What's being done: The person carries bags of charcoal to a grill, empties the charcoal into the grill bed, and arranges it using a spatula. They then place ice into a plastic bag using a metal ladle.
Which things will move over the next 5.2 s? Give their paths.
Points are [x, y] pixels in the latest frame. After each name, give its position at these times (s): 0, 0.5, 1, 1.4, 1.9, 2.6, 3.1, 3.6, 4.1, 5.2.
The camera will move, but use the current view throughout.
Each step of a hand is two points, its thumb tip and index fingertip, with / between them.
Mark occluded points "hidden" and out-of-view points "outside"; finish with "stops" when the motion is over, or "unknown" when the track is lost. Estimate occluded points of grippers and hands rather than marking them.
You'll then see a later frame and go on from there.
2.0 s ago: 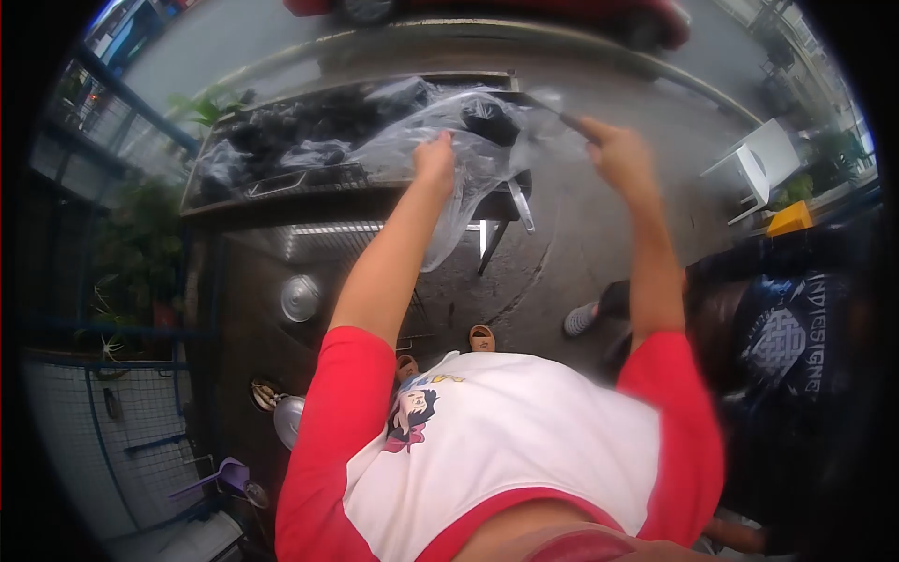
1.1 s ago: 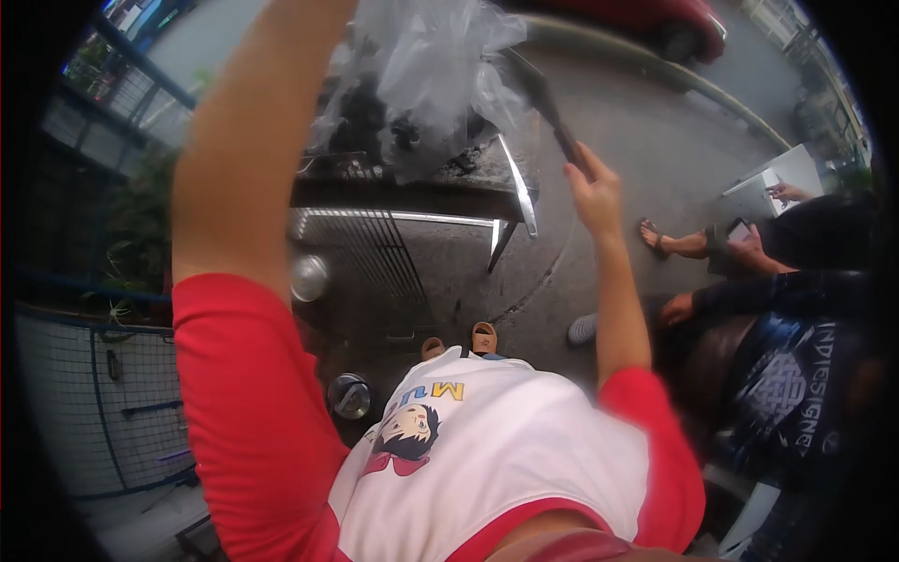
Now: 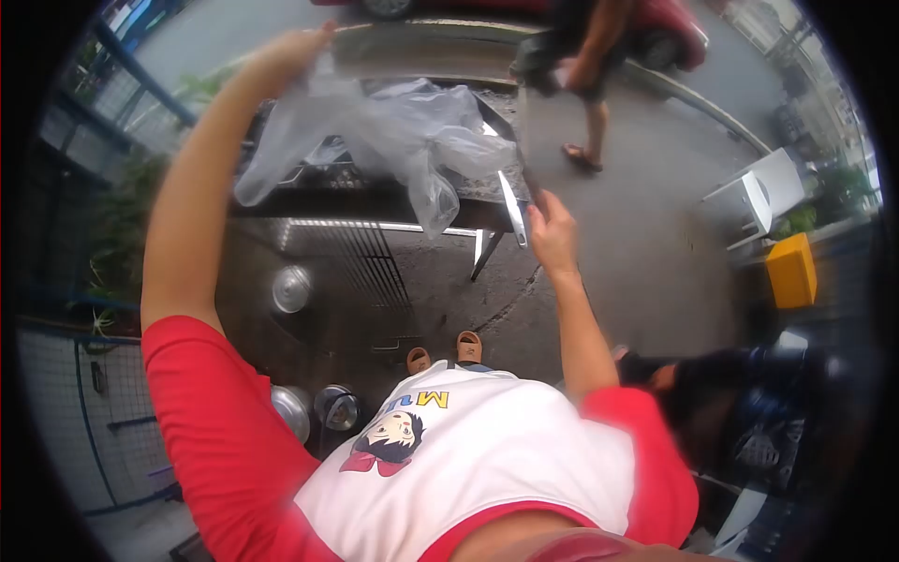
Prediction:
metal spatula with dark handle: [525, 157] [459, 162] [518, 131] [558, 161] [520, 144] [522, 134] [550, 140] [547, 148] [501, 177] [543, 162]
bunch of clear plastic bags: [372, 129] [388, 158] [419, 139] [457, 91] [393, 98] [474, 125] [490, 67] [382, 95] [438, 136] [436, 78]
small plastic bag of charcoal: [486, 146] [486, 146] [486, 146] [486, 146] [486, 146] [504, 100] [495, 97] [487, 95] stops
left hand: [334, 40]/[320, 54] [360, 153]/[362, 118] [450, 171]/[443, 143] [457, 39]/[450, 36] [345, 74]/[331, 66] [478, 105]/[494, 92] [443, 10]/[453, 9] [314, 92]/[313, 84] [429, 135]/[419, 107] [409, 44]/[402, 37]
right hand: [533, 210]/[542, 194] [505, 203]/[500, 176] [553, 191]/[558, 163] [588, 215]/[596, 196] [552, 195]/[557, 171] [547, 159]/[535, 137] [579, 192]/[582, 167] [587, 208]/[590, 180] [551, 204]/[528, 181] [583, 213]/[583, 185]

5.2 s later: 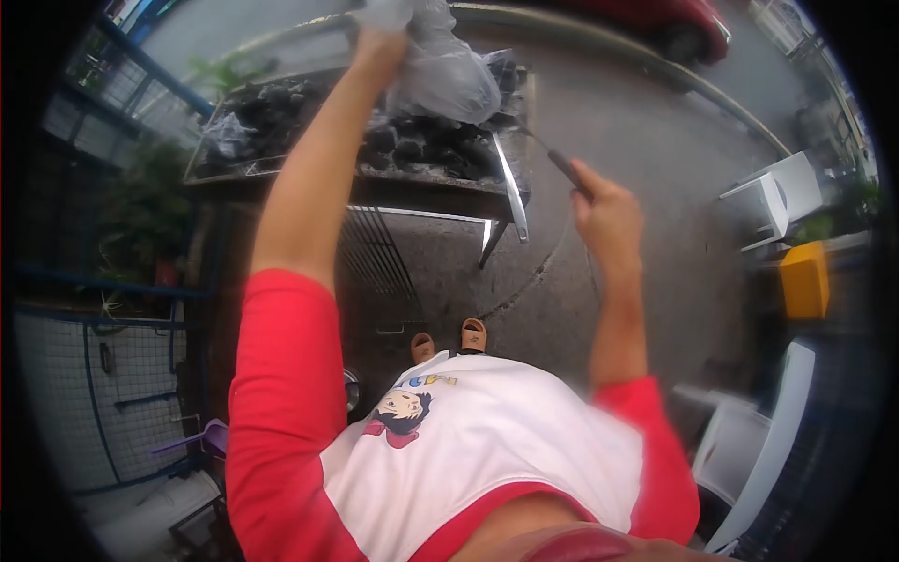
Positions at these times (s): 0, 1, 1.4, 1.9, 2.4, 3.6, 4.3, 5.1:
metal spatula with dark handle: [537, 139] [538, 178] [488, 161] [507, 167] [596, 89] [468, 90] [538, 111] [507, 140]
bunch of clear plastic bags: [433, 59] [461, 29] [412, 111] [435, 124] [437, 46] [429, 114] [421, 108] [421, 152]
left hand: [404, 26]/[399, 19] [423, 13]/[431, 7] [386, 118]/[372, 108] [441, 158]/[413, 131] [434, 12]/[417, 13] [414, 99]/[403, 105] [402, 93]/[392, 92] [408, 165]/[393, 159]
right hand: [578, 192]/[578, 164] [566, 246]/[578, 222] [518, 213]/[528, 192] [521, 192]/[522, 178] [637, 129]/[631, 114] [497, 103]/[483, 82] [578, 145]/[568, 121] [562, 164]/[541, 140]

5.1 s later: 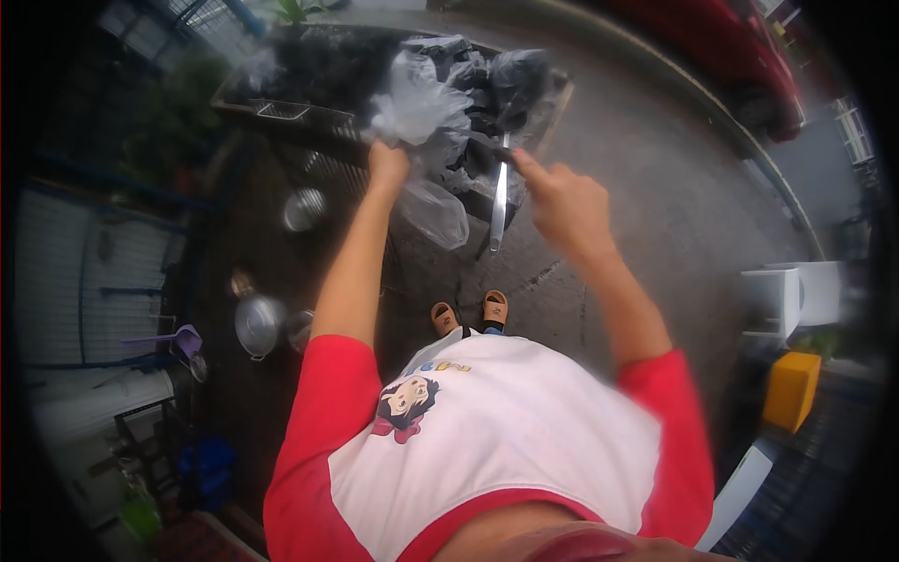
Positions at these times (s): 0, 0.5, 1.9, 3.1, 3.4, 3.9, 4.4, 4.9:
metal spatula with dark handle: [487, 145] [455, 127] [550, 127] [516, 104] [542, 124] [451, 154] [492, 103] [545, 122]
bunch of clear plastic bags: [419, 133] [399, 146] [457, 68] [400, 65] [410, 143] [406, 156] [333, 209] [475, 216]
left hand: [400, 143]/[390, 133] [384, 159]/[376, 141] [429, 51]/[436, 33] [387, 49]/[378, 30] [393, 138]/[375, 122] [424, 171]/[413, 156] [360, 206]/[363, 200] [508, 228]/[496, 223]
right hand: [541, 186]/[526, 155] [479, 151]/[475, 128] [586, 186]/[592, 157] [543, 165]/[550, 137] [569, 188]/[578, 162] [488, 198]/[474, 165] [517, 149]/[522, 124] [580, 182]/[589, 155]

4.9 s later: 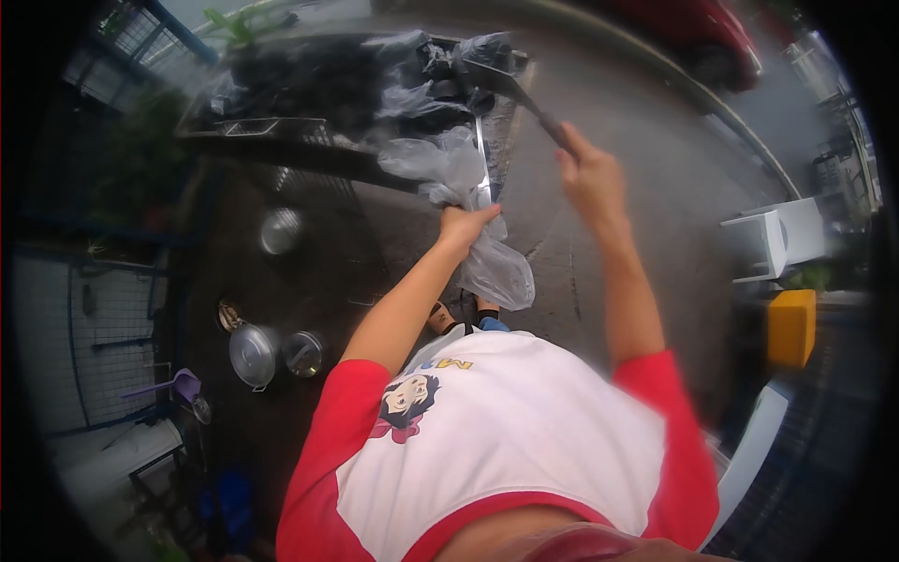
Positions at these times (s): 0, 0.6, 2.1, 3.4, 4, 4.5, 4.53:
metal spatula with dark handle: [520, 96] [534, 61] [502, 42] [528, 49] [478, 22] [446, 40] [445, 47]
bunch of clear plastic bags: [461, 200] [481, 194] [411, 186] [437, 136] [419, 135] [405, 178] [404, 174]
long metal ladle: [482, 166] [471, 163] [386, 132] [435, 86] [406, 74] [384, 115] [381, 116]
small plastic bag of charcoal: [485, 58] [485, 58] [469, 61] [492, 85] [472, 96] stops
left hand: [496, 205]/[482, 205] [480, 192]/[473, 200] [395, 210]/[392, 201] [423, 138]/[412, 137] [402, 151]/[392, 147] [391, 192]/[381, 189] [390, 189]/[380, 187]
right hand: [563, 147]/[567, 121] [563, 106]/[568, 83] [560, 62]/[545, 53] [587, 59]/[566, 44] [531, 28]/[513, 24] [484, 42]/[486, 46] [481, 48]/[482, 51]

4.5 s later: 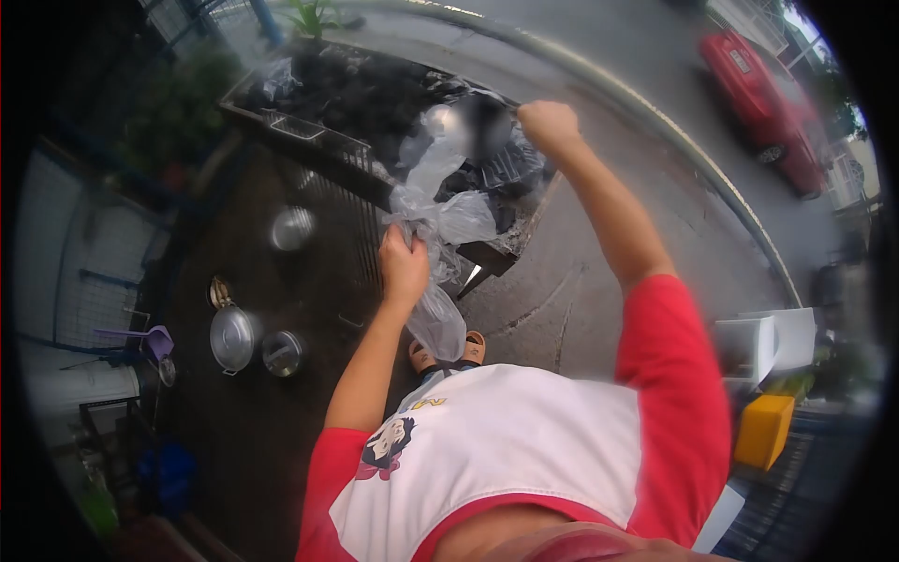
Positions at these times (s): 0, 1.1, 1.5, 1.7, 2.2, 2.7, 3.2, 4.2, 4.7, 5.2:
metal spatula with dark handle: [503, 111] [498, 116] [489, 100] [471, 111] [433, 135] [421, 128] [371, 67] [264, 45] [268, 45] [288, 43]
bunch of clear plastic bags: [433, 225] [414, 258] [372, 225] [294, 223] [181, 253] [180, 294] [200, 322] stops
long metal ladle: [430, 169] [407, 198] [374, 162] [292, 151] [164, 188] [161, 251] [178, 282] [172, 285] [174, 284] [180, 298]
left hand: [416, 235]/[408, 231] [397, 269]/[387, 262] [359, 247]/[354, 233] [281, 246]/[280, 233] [171, 269]/[177, 260] [173, 308]/[175, 301] [195, 336]/[195, 330] [193, 330]/[193, 328] [194, 330]/[193, 328] [199, 337]/[197, 334]
right hand: [536, 122]/[536, 124] [526, 112]/[525, 116] [517, 99]/[514, 99] [497, 109]/[494, 108] [476, 150]/[459, 135] [460, 147]/[441, 129] [388, 60]/[383, 60] [278, 43]/[280, 45] [278, 37]/[282, 38] [295, 33]/[298, 32]

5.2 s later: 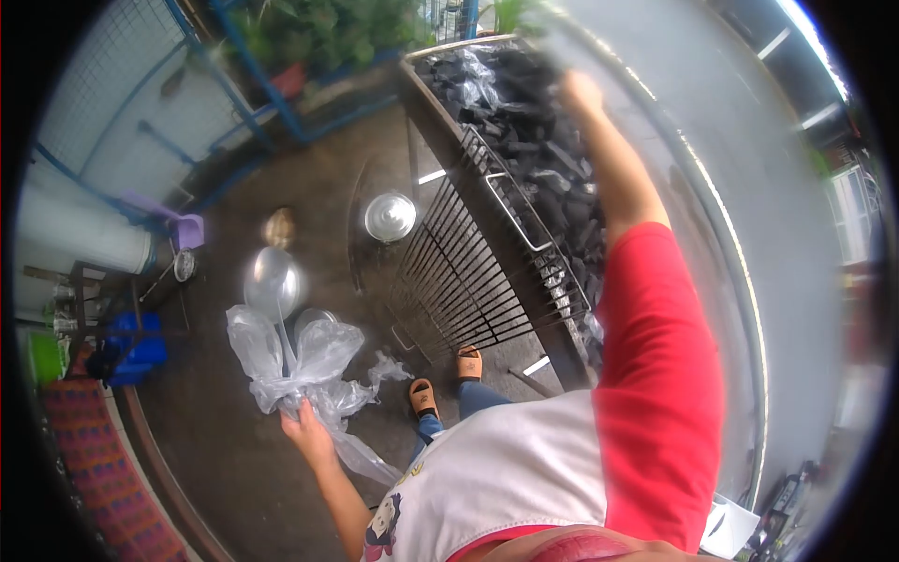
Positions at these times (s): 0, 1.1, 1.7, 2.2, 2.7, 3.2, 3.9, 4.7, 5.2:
metal spatula with dark handle: [548, 81] hidden [721, 399] [757, 450] [740, 369] [723, 294] [589, 300] [558, 318] [588, 342]
bunch of clear plastic bags: [302, 372] [320, 377] [370, 372] [386, 411] [449, 444] [565, 484] [563, 359] [556, 358] [567, 455]
long metal ladle: [282, 330] [333, 321] [404, 316] [406, 377] [473, 407] [543, 432] [547, 336] [539, 332] [544, 405]
small lump of charcoal: hidden hidden [566, 307] [566, 307] [566, 307] [566, 307] [566, 307] [559, 314] [594, 339]
left hand: [302, 399]/[295, 386] [315, 391]/[316, 380] [350, 385]/[352, 368] [374, 398]/[374, 392] [417, 457]/[398, 445] [561, 493]/[536, 493] [559, 370]/[547, 371] [553, 371]/[543, 370] [568, 471]/[557, 467]
right hand: [566, 79]/[565, 77] [669, 352]/[662, 320] [688, 464]/[679, 461] [732, 499]/[719, 504] [752, 397]/[741, 403] [743, 312]/[742, 324] [612, 313]/[612, 316] [579, 326]/[577, 329] [625, 336]/[625, 342]

